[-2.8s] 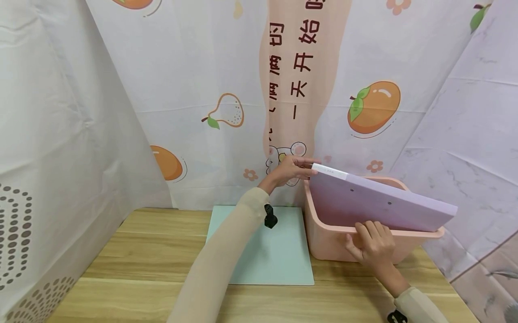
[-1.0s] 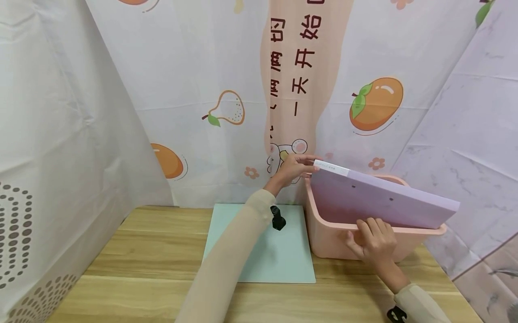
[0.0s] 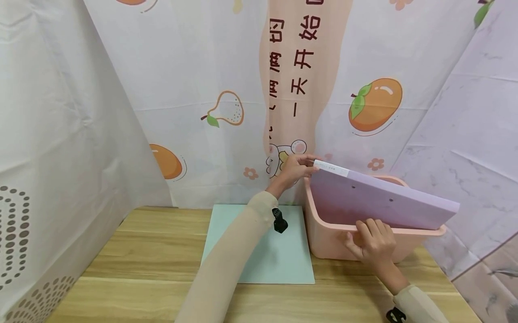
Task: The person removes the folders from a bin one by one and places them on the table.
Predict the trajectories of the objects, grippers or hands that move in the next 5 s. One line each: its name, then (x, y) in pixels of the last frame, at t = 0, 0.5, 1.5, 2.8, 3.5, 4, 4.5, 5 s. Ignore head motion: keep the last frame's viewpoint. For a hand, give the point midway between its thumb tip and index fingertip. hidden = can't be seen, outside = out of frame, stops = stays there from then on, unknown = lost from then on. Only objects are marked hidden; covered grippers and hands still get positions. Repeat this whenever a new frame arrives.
purple folder: (377, 204) (377, 203) (377, 203) (378, 204) (379, 203) (380, 203) (384, 198) (388, 197)
left hand: (321, 165) (320, 165) (321, 165) (321, 165) (321, 165) (323, 164) (324, 157) (327, 153)

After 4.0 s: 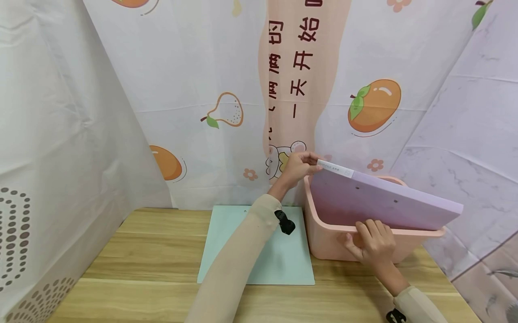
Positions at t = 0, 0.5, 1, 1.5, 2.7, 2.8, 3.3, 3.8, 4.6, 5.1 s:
purple folder: (380, 204) (383, 198) (387, 197) (390, 197) (383, 174) (380, 173) (364, 167) (347, 160) (316, 156) (300, 154)
left hand: (322, 165) (324, 157) (326, 154) (330, 152) (322, 123) (319, 122) (295, 116) (276, 116) (244, 117) (227, 121)

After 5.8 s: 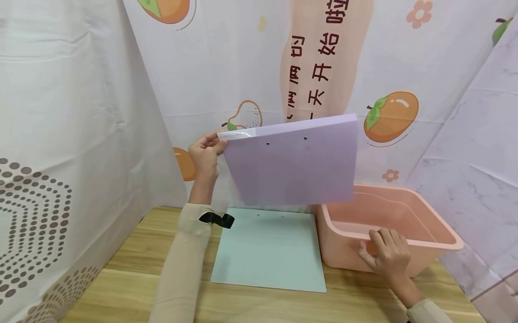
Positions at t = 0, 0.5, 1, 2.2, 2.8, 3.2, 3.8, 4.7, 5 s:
purple folder: (289, 162) (276, 164) (263, 167) (259, 199) (259, 201) (258, 207) (258, 208) (258, 210) (259, 212)
left hand: (222, 133) (208, 135) (193, 138) (201, 168) (203, 173) stops

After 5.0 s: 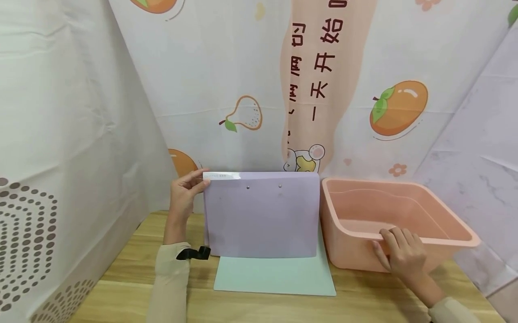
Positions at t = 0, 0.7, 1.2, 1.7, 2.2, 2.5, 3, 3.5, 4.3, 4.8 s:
purple folder: (262, 214) (264, 219) (264, 220) (267, 223) (268, 226) (270, 226) (270, 227) (270, 228) stops
left hand: (205, 176) (208, 179) (208, 181) (210, 185) (212, 185) (213, 185) (214, 186) (215, 187) (218, 187) (219, 188)

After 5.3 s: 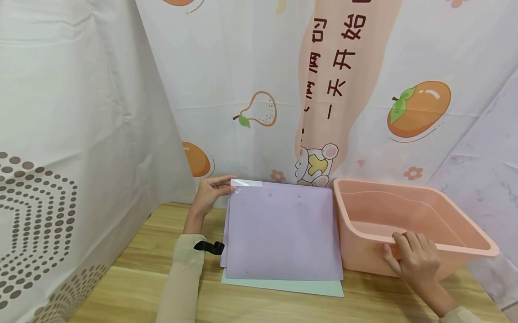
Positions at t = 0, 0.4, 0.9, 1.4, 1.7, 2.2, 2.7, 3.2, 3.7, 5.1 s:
purple folder: (283, 230) (283, 231) (283, 232) (284, 236) (284, 239) (284, 243) (284, 246) stops
left hand: (232, 184) (231, 186) (231, 187) (233, 191) (234, 193) (235, 197) (236, 199) (235, 201) (236, 201) (237, 205)

